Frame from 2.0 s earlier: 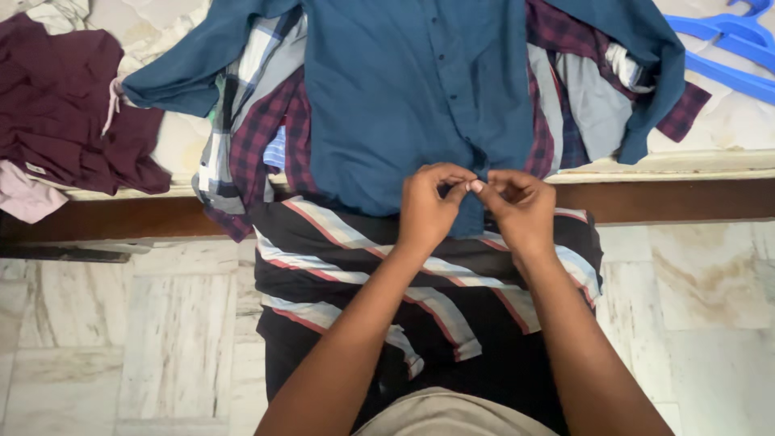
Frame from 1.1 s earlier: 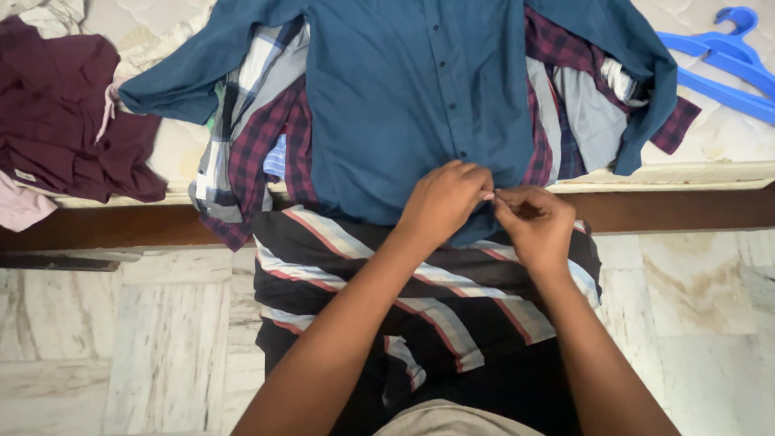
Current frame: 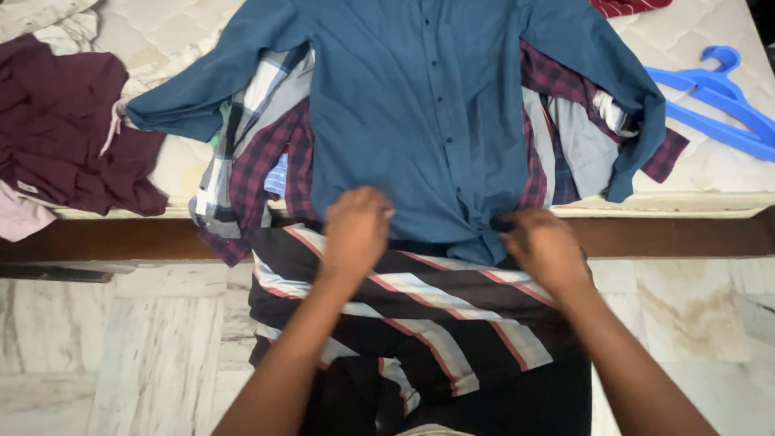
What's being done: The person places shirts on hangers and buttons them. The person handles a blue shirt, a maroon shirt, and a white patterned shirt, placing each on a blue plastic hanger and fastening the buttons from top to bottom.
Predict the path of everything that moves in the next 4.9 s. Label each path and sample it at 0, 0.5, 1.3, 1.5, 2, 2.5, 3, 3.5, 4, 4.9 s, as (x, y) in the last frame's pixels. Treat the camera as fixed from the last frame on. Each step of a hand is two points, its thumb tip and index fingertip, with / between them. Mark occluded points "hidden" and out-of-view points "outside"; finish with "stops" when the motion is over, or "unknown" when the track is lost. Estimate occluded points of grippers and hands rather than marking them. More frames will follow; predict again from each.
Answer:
teal blue long-sleeved shirt: (419, 111) (419, 111) (419, 111) (399, 102) (401, 95) (395, 96) (372, 76) stops
maroon long-sleeved shirt: (70, 127) (70, 127) (70, 127) (70, 127) (70, 127) (70, 127) outside outside outside (274, 164)
black shirt with diagonal stripes: (424, 317) (416, 319) (399, 348) stops
left hand: (387, 211)/(386, 203) (303, 361)/(258, 349) (256, 337)/(245, 333) (325, 183)/(296, 183) (235, 178)/(251, 184) (316, 197)/(302, 195) (150, 175)/(141, 168) (62, 176)/(48, 165) outside (337, 189)/(377, 150)
right hand: (505, 238)/(509, 218) (567, 284)/(580, 295) (568, 278)/(578, 280) (500, 188)/(517, 174) (498, 186)/(503, 182) (506, 212)/(523, 196) (392, 206)/(394, 140) (386, 212)/(385, 138) (384, 209)/(387, 141) (494, 53)/(435, 68)

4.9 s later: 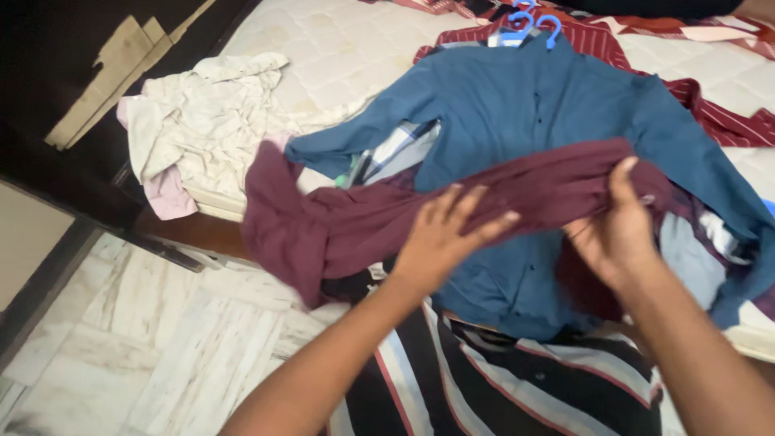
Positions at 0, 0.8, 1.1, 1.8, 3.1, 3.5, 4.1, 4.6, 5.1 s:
maroon long-sleeved shirt: (466, 206) (501, 240) (493, 237) (498, 244) (498, 246) (538, 284) (655, 257) (609, 273) (511, 274)
left hand: (462, 236)/(512, 213) (468, 270)/(466, 225) (445, 246)/(443, 234) (476, 231)/(484, 219) (570, 175)/(583, 156) (563, 210)/(547, 190) (522, 136)/(548, 116) (364, 19)/(378, 23) (425, 88)/(413, 41)
right hand: (633, 160)/(570, 160) (604, 235)/(595, 234) (573, 261)/(567, 259) (524, 249)/(520, 225) (565, 178)/(557, 172) (616, 227)/(610, 207) outside outside (670, 176)/(723, 124)

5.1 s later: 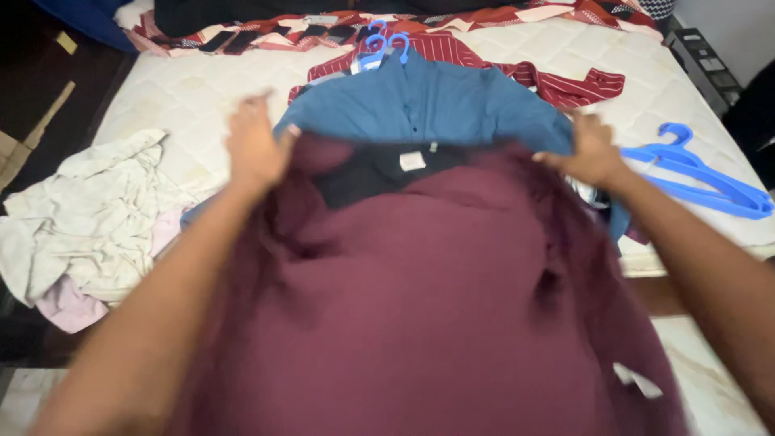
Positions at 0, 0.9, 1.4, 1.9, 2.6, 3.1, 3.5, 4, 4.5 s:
blue plastic hanger: (676, 160) (676, 160) (676, 160) (676, 160) (658, 152) (453, 130) (410, 153) (364, 163) (395, 161)
left hand: (295, 132)/(268, 93) (382, 230)/(380, 184) (389, 242)/(378, 175) (389, 239)/(374, 173) (386, 239)/(373, 173) (358, 185)/(360, 176) (316, 180)/(332, 180) (284, 180)/(297, 182) (330, 194)/(331, 195)
right hand: (535, 160)/(563, 105) (474, 233)/(475, 193) (469, 239)/(462, 185) (567, 213)/(574, 208) (644, 176)/(642, 171) (423, 195)/(411, 179) (412, 201)/(412, 191) (483, 196)/(490, 180) (511, 128)/(514, 135)

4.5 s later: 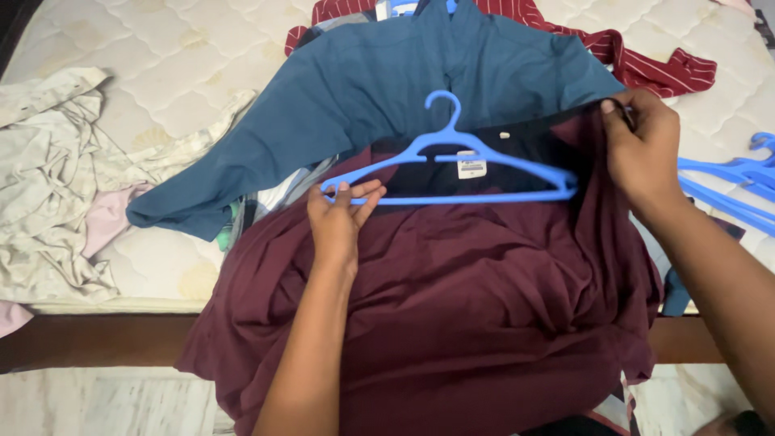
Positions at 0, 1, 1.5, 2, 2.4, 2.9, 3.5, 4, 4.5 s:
maroon long-sleeved shirt: (442, 285) (440, 296) (446, 295) (451, 274) (445, 236) (442, 233) (437, 243) stops
blue plastic hanger: (446, 145) (473, 171) (475, 171) (469, 122) (435, 47) (426, 55) (438, 68) stops
left hand: (342, 183)/(342, 183) (342, 186)/(325, 175) (388, 170)/(378, 177) (463, 228)/(451, 231) (428, 236)/(393, 174) (409, 225)/(414, 184) (415, 248)/(429, 183) (485, 184)/(482, 166) (465, 179)/(439, 153)
right hand: (607, 104)/(606, 115) (476, 226)/(478, 215) (478, 228)/(477, 214) (476, 171)/(477, 166) (434, 111)/(435, 107) (425, 121)/(427, 99) (506, 195)/(505, 176) (481, 223)/(494, 204) (541, 359)/(564, 358)

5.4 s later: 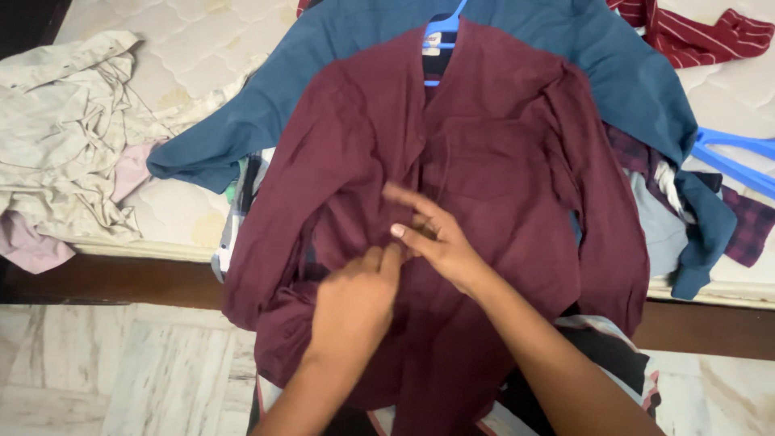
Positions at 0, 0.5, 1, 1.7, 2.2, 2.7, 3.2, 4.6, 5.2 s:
maroon long-sleeved shirt: (436, 218) (433, 220) (443, 213) (452, 205) (447, 185) stops
left hand: (378, 275)/(386, 257) (265, 369)/(261, 353) (433, 170)/(423, 152) (424, 168)/(408, 144) (429, 157)/(416, 126) (411, 138)/(406, 134) (433, 154)/(432, 156) (436, 169)/(434, 148) (426, 164)/(421, 150)
right hand: (399, 230)/(392, 199) (421, 192)/(415, 179) (408, 273)/(391, 249) (483, 173)/(486, 144) (457, 176)/(455, 164) (482, 185)/(480, 172) (460, 160)/(471, 140) (453, 159)/(468, 141) (463, 157)/(473, 135)

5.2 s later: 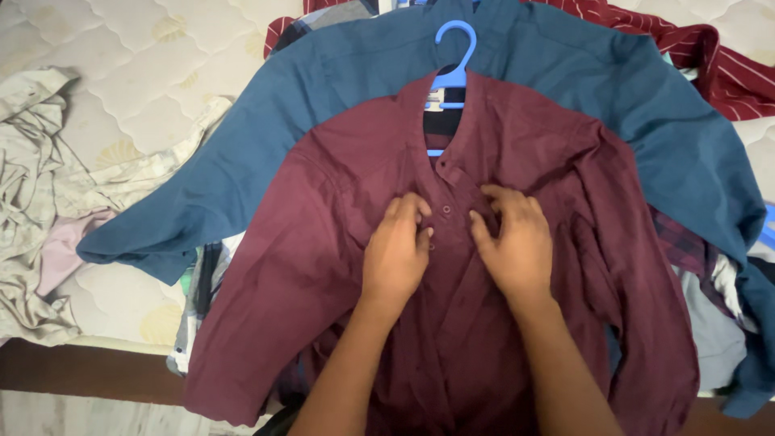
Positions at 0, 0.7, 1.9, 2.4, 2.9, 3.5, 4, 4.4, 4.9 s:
maroon long-sleeved shirt: (451, 260) (455, 263) (458, 264) (466, 268) (469, 271) stops
left hand: (428, 229)/(422, 212) (449, 229)/(452, 214) (451, 225)/(445, 203) (458, 224)/(456, 209) (475, 215)/(472, 208) (479, 223)/(478, 213) (479, 225)/(474, 216) (479, 225)/(475, 216) (479, 221)/(481, 213)
right hand: (473, 217)/(485, 190) (471, 209)/(478, 211) (488, 216)/(495, 194) (518, 199)/(515, 197) (546, 226)/(554, 220) (510, 226)/(509, 223) (502, 222)/(503, 219) (496, 223)/(498, 221) (494, 224)/(492, 215)

